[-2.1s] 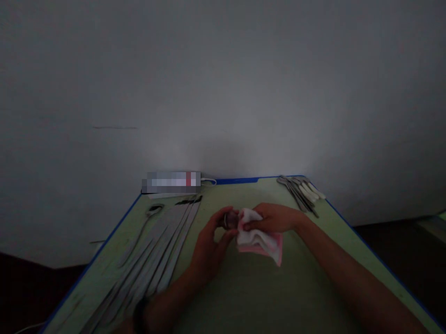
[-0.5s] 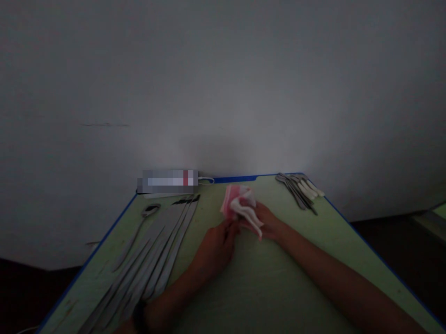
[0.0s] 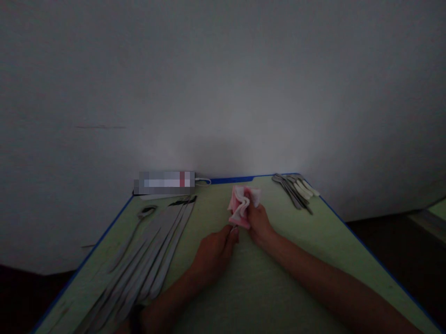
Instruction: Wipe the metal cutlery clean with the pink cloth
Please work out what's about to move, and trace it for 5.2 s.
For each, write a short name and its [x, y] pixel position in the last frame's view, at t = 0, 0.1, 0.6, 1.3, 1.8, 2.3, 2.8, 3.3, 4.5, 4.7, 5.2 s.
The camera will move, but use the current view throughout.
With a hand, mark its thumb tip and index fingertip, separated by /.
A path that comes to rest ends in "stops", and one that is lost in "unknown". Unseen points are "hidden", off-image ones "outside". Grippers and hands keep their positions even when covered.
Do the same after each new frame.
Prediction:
metal spoon: [235, 225] [232, 228] [236, 222] [234, 225] [234, 223] [236, 223] [233, 223] [238, 224] [234, 222] [234, 223] [237, 215]
right hand: [245, 198]/[240, 206] [239, 204]/[235, 208] [247, 194]/[245, 202] [242, 207]/[240, 202] [247, 195]/[239, 203] [243, 202]/[243, 206] [240, 202]/[233, 211] [244, 204]/[243, 208] [248, 197]/[244, 208] [243, 200]/[237, 211] [238, 203]/[235, 212]

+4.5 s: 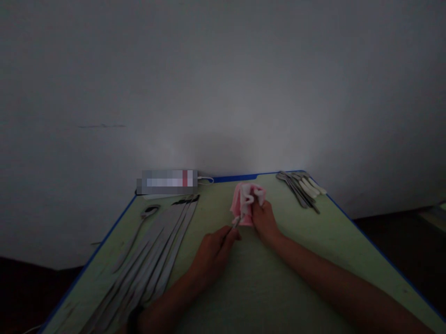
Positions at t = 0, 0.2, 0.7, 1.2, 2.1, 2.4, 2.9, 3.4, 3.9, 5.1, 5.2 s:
pink and white cloth: [247, 202] [242, 205] [239, 206] [249, 253] [256, 236] [248, 245] [252, 236] [267, 224] [256, 235] [274, 239] [258, 253]
metal spoon: [238, 222] [237, 224] [241, 215] [238, 248] [240, 232] [234, 240] [238, 232] [247, 226] [238, 232] [247, 235] [238, 238]
left hand: [236, 230]/[240, 241] [237, 231]/[242, 239] [236, 229]/[241, 239] [234, 224]/[237, 250] [228, 237]/[237, 228] [230, 227]/[239, 228] [223, 223]/[233, 230] [226, 220]/[234, 226] [221, 224]/[228, 232] [226, 232]/[232, 235] [230, 234]/[236, 238]
right hand: [252, 196]/[247, 208] [247, 199]/[241, 211] [242, 203]/[238, 212] [252, 246]/[254, 247] [260, 233]/[256, 236] [253, 240]/[250, 241] [254, 234]/[254, 238] [268, 221]/[267, 226] [255, 231]/[260, 236] [267, 236]/[272, 240] [255, 246]/[259, 249]

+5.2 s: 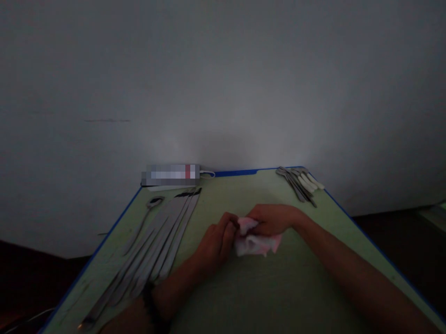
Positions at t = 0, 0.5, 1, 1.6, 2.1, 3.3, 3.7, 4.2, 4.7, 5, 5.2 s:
pink and white cloth: [256, 239] [273, 217] [261, 205] [249, 193] [241, 205] [239, 217] [232, 213] [243, 212] stops
metal spoon: [238, 226] [243, 216] [202, 203] [228, 214] [235, 222] [233, 218] [241, 213] [278, 187] [277, 179] stops
left hand: [230, 222]/[235, 227] [219, 208]/[226, 213] [216, 203]/[224, 209] [233, 216]/[235, 233] [242, 227]/[240, 242] [236, 218]/[237, 234] [241, 222]/[245, 234] [246, 231]/[248, 217] stops
right hand: [253, 234]/[257, 238] [268, 212]/[270, 219] unknown

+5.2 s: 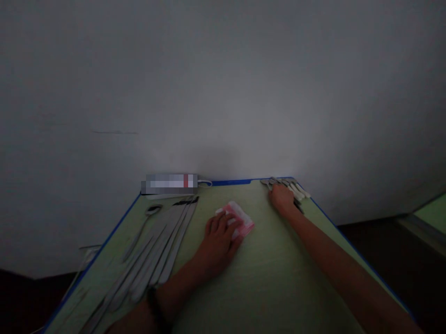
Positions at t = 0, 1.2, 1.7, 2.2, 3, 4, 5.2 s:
pink and white cloth: [238, 218] [217, 218] [245, 192] [249, 192] [237, 196] [239, 206] [233, 204]
metal spoon: [141, 229] [131, 223] [224, 204] [222, 211] [222, 213] [227, 215] [225, 220]
left hand: [240, 238]/[243, 224] [140, 225]/[134, 231] [222, 210]/[229, 217] [224, 218]/[226, 213] [222, 215]/[225, 213] [227, 221]/[225, 222] [228, 224]/[231, 232]
right hand: [271, 191]/[274, 190] [222, 223]/[223, 214] [251, 193]/[246, 191] [254, 189]/[250, 187] [249, 192]/[244, 188] [239, 203]/[233, 196] [236, 198]/[234, 194]

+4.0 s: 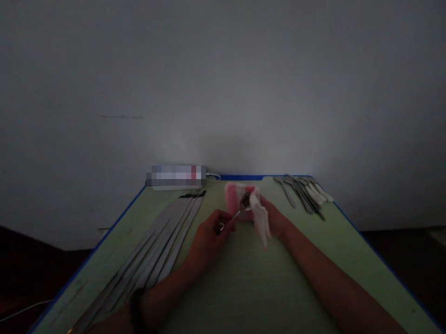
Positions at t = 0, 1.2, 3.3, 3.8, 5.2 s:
metal spoon: [236, 214] [233, 221] [247, 221] [244, 219] [248, 222]
left hand: [234, 222]/[233, 222] [235, 226]/[239, 234] [245, 245]/[248, 246] [239, 236]/[244, 241] [247, 247]/[246, 251]
right hand: [250, 202]/[243, 194] [247, 196]/[244, 191] [253, 191]/[249, 194] [257, 187]/[248, 191] unknown

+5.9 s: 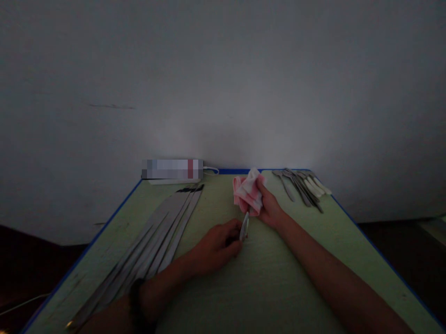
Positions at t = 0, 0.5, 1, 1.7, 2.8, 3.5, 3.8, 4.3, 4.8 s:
metal spoon: [247, 215] [247, 215] [247, 216] [244, 221] [245, 220] [244, 218] [239, 211] stops
left hand: [240, 245]/[246, 242] [241, 245]/[247, 242] [241, 246]/[245, 243] [242, 244]/[249, 234] [242, 244]/[246, 240] [241, 243]/[246, 239] [238, 224]/[242, 224] stops
right hand: [257, 180]/[247, 184] [255, 181]/[246, 185] [252, 183]/[246, 188] [246, 196]/[245, 192] [248, 189]/[245, 190] [249, 186]/[244, 189] [251, 182]/[242, 187] stops

